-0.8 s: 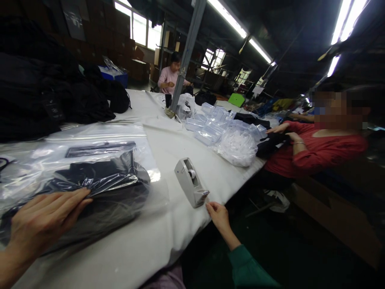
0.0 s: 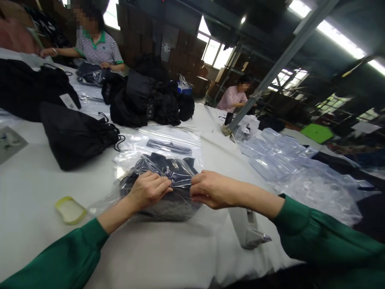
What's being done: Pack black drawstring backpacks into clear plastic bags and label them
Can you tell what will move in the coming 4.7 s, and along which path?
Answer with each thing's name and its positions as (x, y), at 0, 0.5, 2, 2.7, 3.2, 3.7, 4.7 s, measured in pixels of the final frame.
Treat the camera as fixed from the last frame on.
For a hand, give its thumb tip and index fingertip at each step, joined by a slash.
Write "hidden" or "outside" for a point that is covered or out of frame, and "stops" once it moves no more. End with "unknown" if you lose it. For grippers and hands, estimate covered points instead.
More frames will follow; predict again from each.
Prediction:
black backpack in clear plastic bag: (161, 191) (164, 186) (161, 191) (169, 191) (177, 192) (160, 192) (147, 179)
piece of clear tape: (189, 188) (180, 180) hidden hidden hidden hidden hidden
piece of clear tape: hidden hidden hidden (270, 244) (230, 228) (171, 203) hidden
left hand: (171, 188)/(171, 183) (172, 187)/(172, 181) (140, 186)/(148, 176) unknown
right hand: (195, 200)/(199, 202) (190, 189)/(187, 181) (264, 201)/(256, 198) (274, 246)/(269, 249) unknown

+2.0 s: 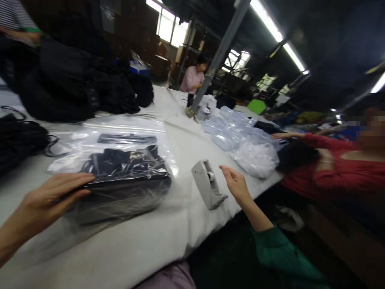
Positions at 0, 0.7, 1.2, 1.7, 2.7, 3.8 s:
black backpack in clear plastic bag: (120, 189) (136, 182) (148, 176) (137, 180) (132, 169) (143, 177)
piece of clear tape: hidden (230, 201) (196, 201) (124, 201) hidden hidden
right hand: (221, 169)/(217, 169) (233, 202)/(230, 205) unknown

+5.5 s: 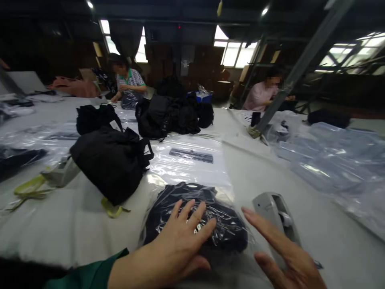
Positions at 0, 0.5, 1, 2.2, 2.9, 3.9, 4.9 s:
black backpack in clear plastic bag: (194, 225) (191, 223) (189, 222) (189, 222) (189, 222) (189, 222) (197, 213)
yellow strip of barcode labels: (113, 209) (113, 201) (93, 225) (160, 211) (152, 229) (128, 211) (136, 200)
white barcode sticker: hidden hidden hidden hidden (166, 219) (204, 186) (203, 189)
left hand: (212, 271)/(224, 229) (111, 200)/(106, 195) (93, 205)/(97, 200) (164, 207)/(160, 220) (160, 204)/(151, 225) (135, 203)/(130, 215) (193, 222)/(204, 204)

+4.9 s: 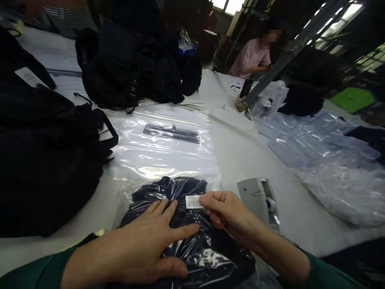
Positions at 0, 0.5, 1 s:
black backpack in clear plastic bag: (186, 237) (180, 231) (181, 229)
white barcode sticker: (194, 201) (181, 200) (183, 202)
right hand: (199, 198)/(207, 209) (185, 195)/(195, 203) (185, 200)/(192, 206)

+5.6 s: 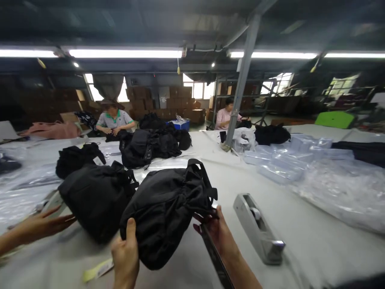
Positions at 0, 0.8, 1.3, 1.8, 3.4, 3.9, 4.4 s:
black drawstring backpack: (167, 213) (188, 239) (187, 239) (172, 260) (169, 266) (171, 252) (171, 265)
left hand: (134, 220)/(140, 228) (169, 213)/(163, 225) (176, 206)/(169, 209) (160, 221)/(163, 197) (123, 269)/(124, 241) (140, 217)/(133, 227) (143, 243)/(139, 251)
right hand: (218, 204)/(201, 206) (223, 251)/(215, 246) (218, 227)/(215, 221) (204, 247)/(192, 228) (186, 214)/(179, 222) (197, 231)/(194, 241) unknown

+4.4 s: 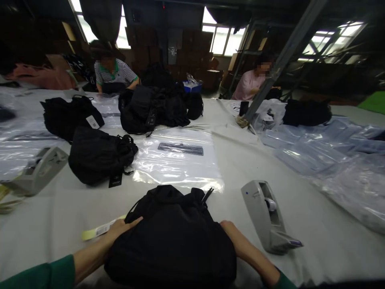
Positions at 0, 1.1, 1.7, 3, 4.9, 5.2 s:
black drawstring backpack: (171, 239) (165, 232) (161, 228) (176, 193) stops
left hand: (143, 219)/(138, 225) (173, 205)/(170, 206) (172, 203)/(170, 204) (173, 160)/(172, 164) (144, 151)/(142, 152) (146, 162)/(138, 164)

